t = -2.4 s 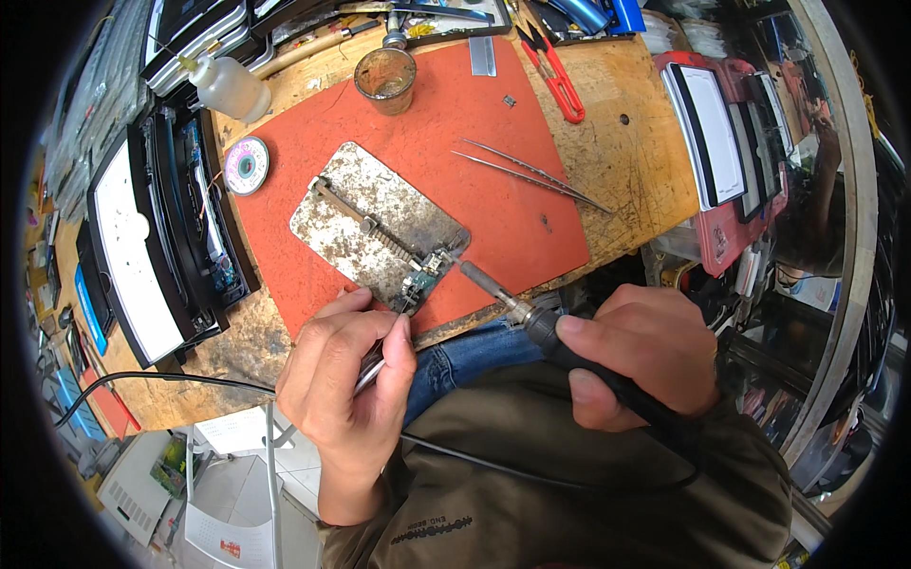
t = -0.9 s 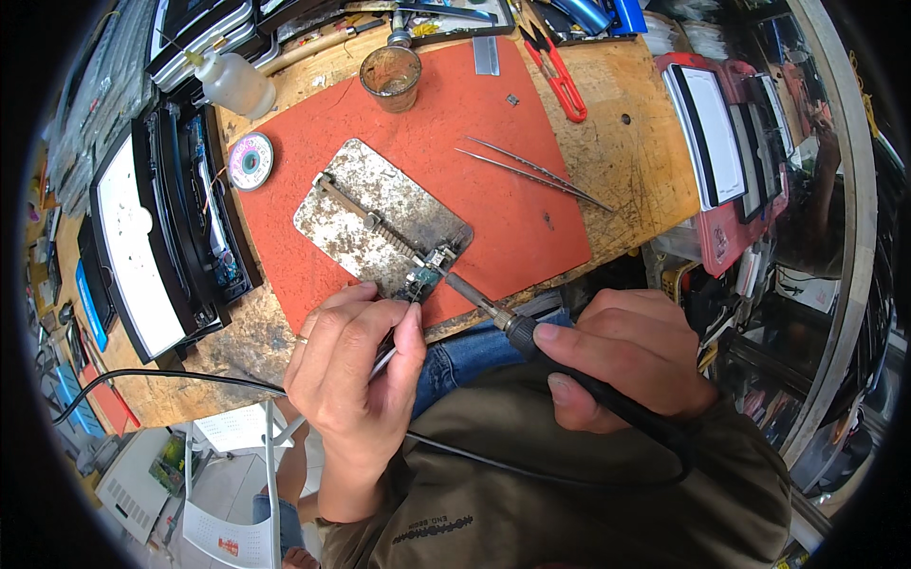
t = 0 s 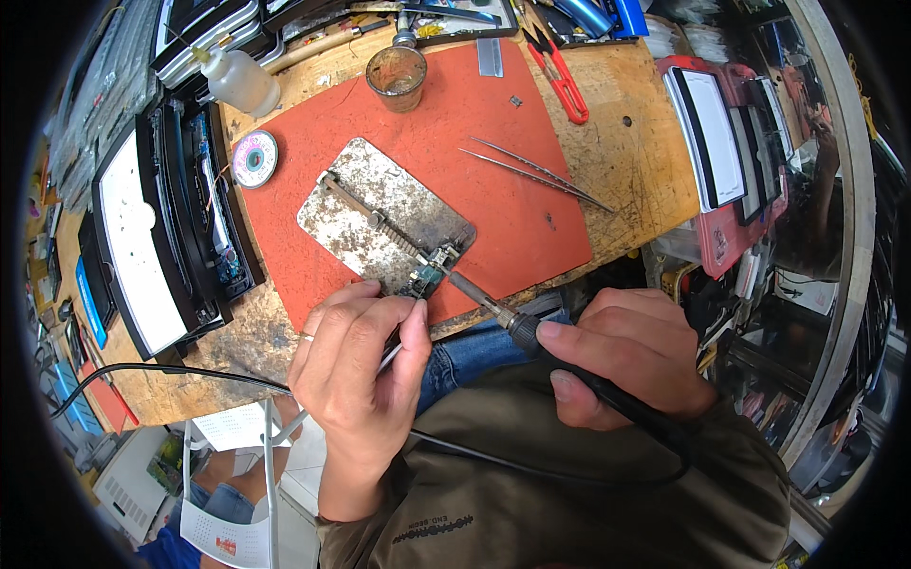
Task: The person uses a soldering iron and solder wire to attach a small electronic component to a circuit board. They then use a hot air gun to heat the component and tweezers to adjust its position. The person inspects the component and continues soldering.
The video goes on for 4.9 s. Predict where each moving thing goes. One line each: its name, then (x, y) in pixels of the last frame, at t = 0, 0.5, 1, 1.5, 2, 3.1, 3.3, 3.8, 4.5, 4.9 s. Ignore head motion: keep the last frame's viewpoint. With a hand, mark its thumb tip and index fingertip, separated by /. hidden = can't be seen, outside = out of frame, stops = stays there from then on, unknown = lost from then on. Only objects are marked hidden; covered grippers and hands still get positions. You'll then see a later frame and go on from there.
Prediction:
black-handled soldering iron: (538, 341) (538, 340) (540, 339) (538, 341) (536, 337) (528, 338) (527, 340) (528, 339) (565, 273) (604, 284)
solder wire spool: (389, 354) (382, 356) (387, 354) (391, 351) (388, 349) (388, 347) (388, 347) (388, 347) (371, 351) (365, 348)
left hand: (415, 310)/(404, 306) (406, 309)/(396, 307) (413, 311)/(403, 306) (415, 309)/(405, 304) (411, 305)/(403, 302) (412, 302)/(403, 295) (411, 303)/(401, 297) (410, 305)/(401, 299) (398, 303)/(387, 301) (394, 297)/(384, 298)
right hand: (552, 367)/(542, 326) (550, 368)/(540, 327) (553, 366)/(544, 326) (549, 367)/(540, 328) (547, 367)/(541, 323) (540, 368)/(534, 326) (541, 372)/(532, 329) (539, 372)/(530, 328) (572, 297)/(570, 257) (615, 295)/(614, 267)

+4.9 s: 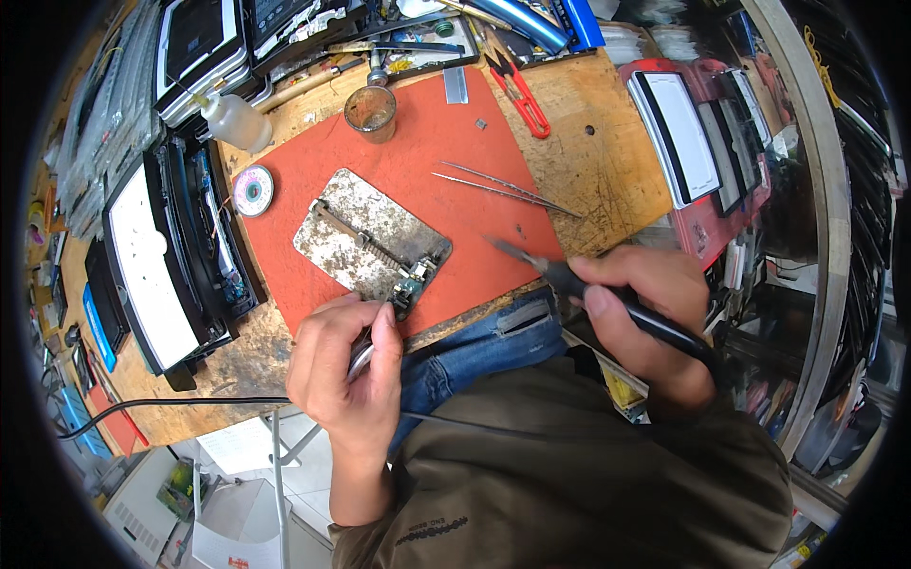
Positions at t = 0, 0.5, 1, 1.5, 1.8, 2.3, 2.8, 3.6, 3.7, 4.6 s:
black-handled soldering iron: (575, 284) (536, 302) (522, 307) (525, 311) (522, 310) (528, 307) (526, 310) (522, 312) (521, 311) (589, 263)
solder wire spool: (360, 357) (383, 344) (386, 347) (387, 346) (388, 345) (388, 343) (388, 343) (387, 341) (378, 343) hidden
left hand: (384, 310)/(374, 311) (405, 304)/(396, 298) (404, 310)/(396, 299) (406, 310)/(397, 299) (408, 311)/(397, 298) (408, 308)/(396, 297) (409, 307)/(397, 297) (405, 304)/(396, 295) (399, 302)/(388, 294) (350, 266)/(349, 242)
right hand: (587, 294)/(583, 268) (553, 325)/(549, 287) (537, 329)/(540, 293) (538, 332)/(540, 295) (537, 331)/(538, 294) (538, 329)/(542, 293) (538, 331)/(542, 296) (535, 335)/(539, 300) (534, 334)/(538, 299) (595, 292)/(601, 241)

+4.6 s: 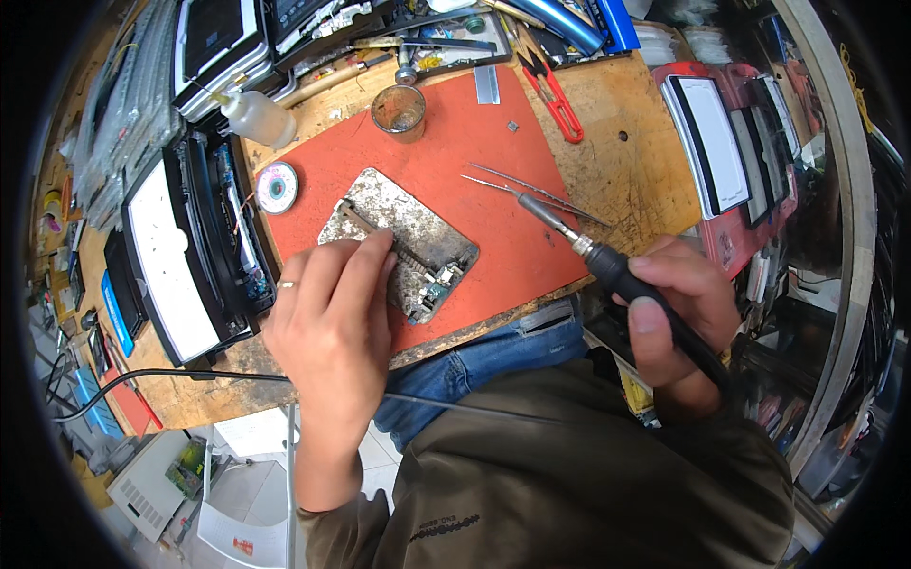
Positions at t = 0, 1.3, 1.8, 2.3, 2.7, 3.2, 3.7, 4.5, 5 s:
black-handled soldering iron: (616, 276) (502, 225) (500, 223) (498, 223) (499, 223) (548, 195) (443, 342) (415, 317) (471, 393)
solder wire spool: hidden hidden hidden hidden hidden hidden (377, 423) (342, 402) (356, 399)
small green circuit board: (434, 292) (429, 272) (428, 266) (427, 265) (431, 265) (359, 317) (347, 322) stops
rusty metal circuit board holder: (401, 242) (394, 234) (391, 229) (390, 227) (390, 225) (432, 202) (429, 194) stops
left hand: (375, 265)/(375, 242) (402, 295)/(395, 287) (400, 288)/(392, 284) (402, 307)/(390, 291) (421, 293)/(397, 301) (337, 338)/(326, 353) (338, 379)/(346, 359) (354, 368)/(342, 366) (363, 370)/(349, 364)
right hand: (620, 305)/(630, 254) (439, 310)/(474, 247) (425, 297)/(468, 239) (426, 296)/(466, 238) (425, 299)/(468, 238) (470, 265)/(515, 207) (422, 406)/(427, 379) (425, 398)/(401, 336) (472, 416)/(458, 397)

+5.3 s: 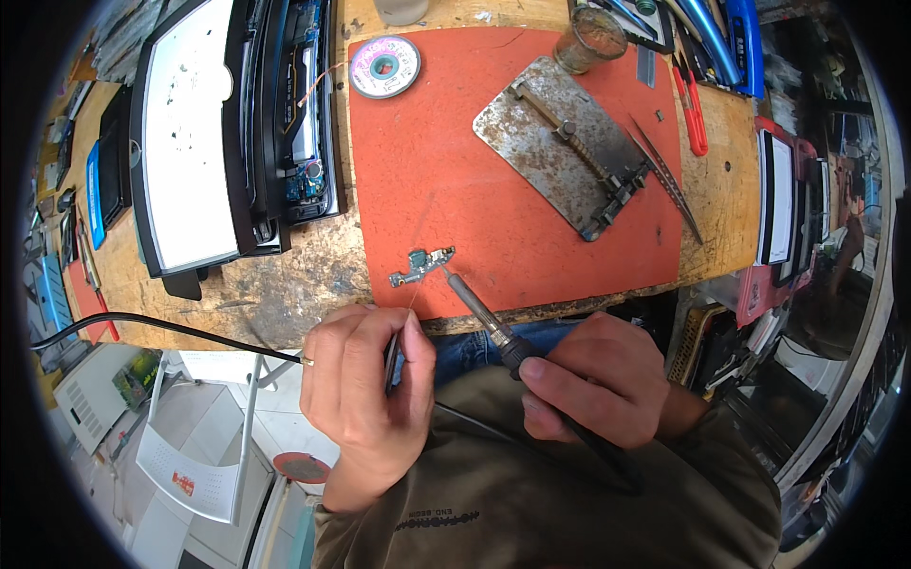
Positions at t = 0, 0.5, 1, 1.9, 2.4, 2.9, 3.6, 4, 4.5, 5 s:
left hand: (405, 325)/(395, 314) (406, 324)/(396, 312) (407, 321)/(399, 309) (408, 314)/(399, 305) (412, 314)/(403, 302) (411, 311)/(403, 297) (411, 307)/(404, 296) stops
right hand: (515, 387)/(520, 365) (511, 385)/(518, 357) (512, 384)/(517, 356) (507, 381)/(510, 364) (507, 382)/(504, 370) (505, 381)/(501, 372) (505, 382)/(501, 372) (502, 386)/(504, 369) stops

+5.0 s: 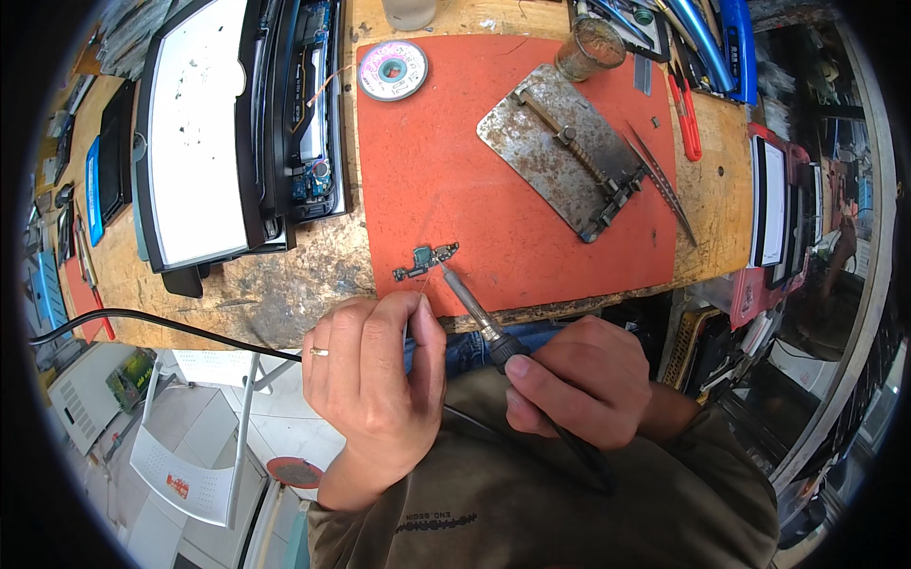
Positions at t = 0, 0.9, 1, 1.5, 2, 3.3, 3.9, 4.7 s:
black-handled soldering iron: (514, 360) (519, 362) (516, 359) (539, 349) (528, 352) (518, 357) (509, 359) (504, 362)
left hand: (408, 303)/(405, 301) (408, 305)/(407, 301) (409, 305)/(408, 300) (423, 309)/(415, 292) (423, 304)/(420, 288) (419, 289)/(420, 285) (421, 288)/(423, 278) (413, 285)/(401, 270)
right hand: (501, 387)/(508, 364) (508, 385)/(514, 366) (506, 383)/(511, 364) (527, 372)/(532, 347) (521, 376)/(524, 350) (507, 386)/(520, 357) (505, 382)/(517, 356) (492, 373)/(502, 361)

